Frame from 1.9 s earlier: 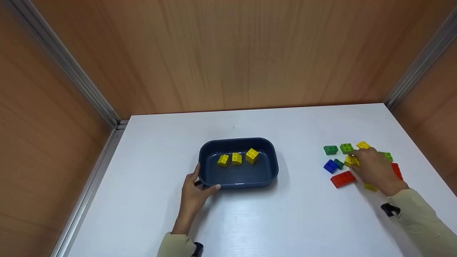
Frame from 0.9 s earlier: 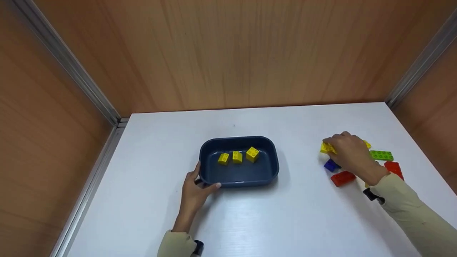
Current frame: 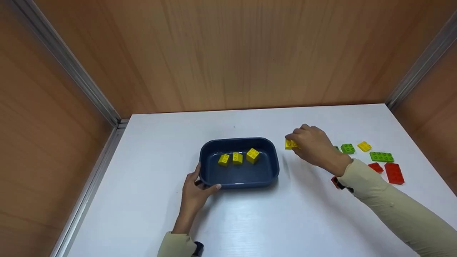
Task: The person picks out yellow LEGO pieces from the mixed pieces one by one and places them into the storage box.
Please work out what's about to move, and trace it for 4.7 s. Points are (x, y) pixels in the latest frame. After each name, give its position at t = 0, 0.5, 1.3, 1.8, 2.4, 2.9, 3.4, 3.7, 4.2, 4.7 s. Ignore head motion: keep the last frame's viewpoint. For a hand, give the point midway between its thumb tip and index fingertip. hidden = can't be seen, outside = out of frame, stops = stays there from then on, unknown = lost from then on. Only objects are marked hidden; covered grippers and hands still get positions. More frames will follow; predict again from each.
yellow 2x3 LEGO brick: (291, 144) (271, 147) (240, 157) (228, 164) (222, 172) (221, 174) (224, 177) (225, 177) (228, 175) (228, 175)
right hand: (287, 145) (267, 148) (237, 157) (224, 166) (217, 171) (213, 173) (216, 173) (221, 174) (229, 164) (247, 155)

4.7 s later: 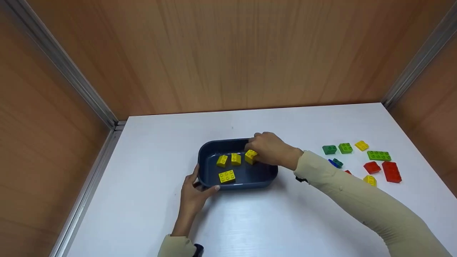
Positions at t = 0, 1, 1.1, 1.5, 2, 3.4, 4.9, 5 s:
right hand: (246, 156) (299, 149) (304, 149) (317, 151) (333, 151) (358, 149) stops

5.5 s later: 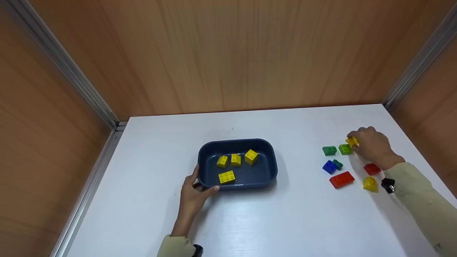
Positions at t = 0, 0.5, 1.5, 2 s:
flat square yellow LEGO piece: (352, 141) (334, 142) (308, 144) (291, 144)
right hand: (347, 144) (330, 144) (304, 145) (287, 145)

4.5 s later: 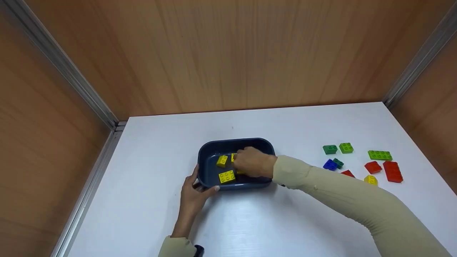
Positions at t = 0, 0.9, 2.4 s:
right hand: (233, 170) (232, 171) (278, 151)

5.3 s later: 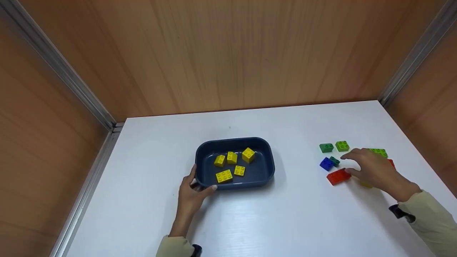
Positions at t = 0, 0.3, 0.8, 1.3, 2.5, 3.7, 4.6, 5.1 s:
tall yellow LEGO brick: (365, 184) (365, 184) (365, 184) (366, 179) (358, 168) (322, 157) (297, 154) (283, 153)
right hand: (341, 167) (346, 170) (353, 178) (359, 182) (353, 171) (317, 161) (292, 157) (277, 155)

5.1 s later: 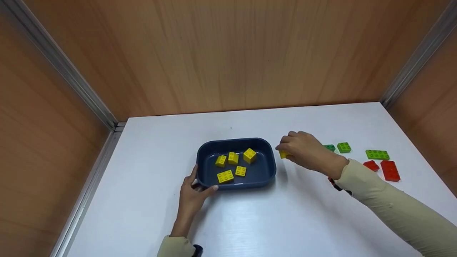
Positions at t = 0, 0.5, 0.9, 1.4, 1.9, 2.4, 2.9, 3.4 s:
tall yellow LEGO brick: (284, 153) (268, 156) (260, 159) (255, 163) (256, 166) (254, 169) stops
right hand: (279, 156) (261, 158) (253, 159) (246, 162) (247, 164) stops

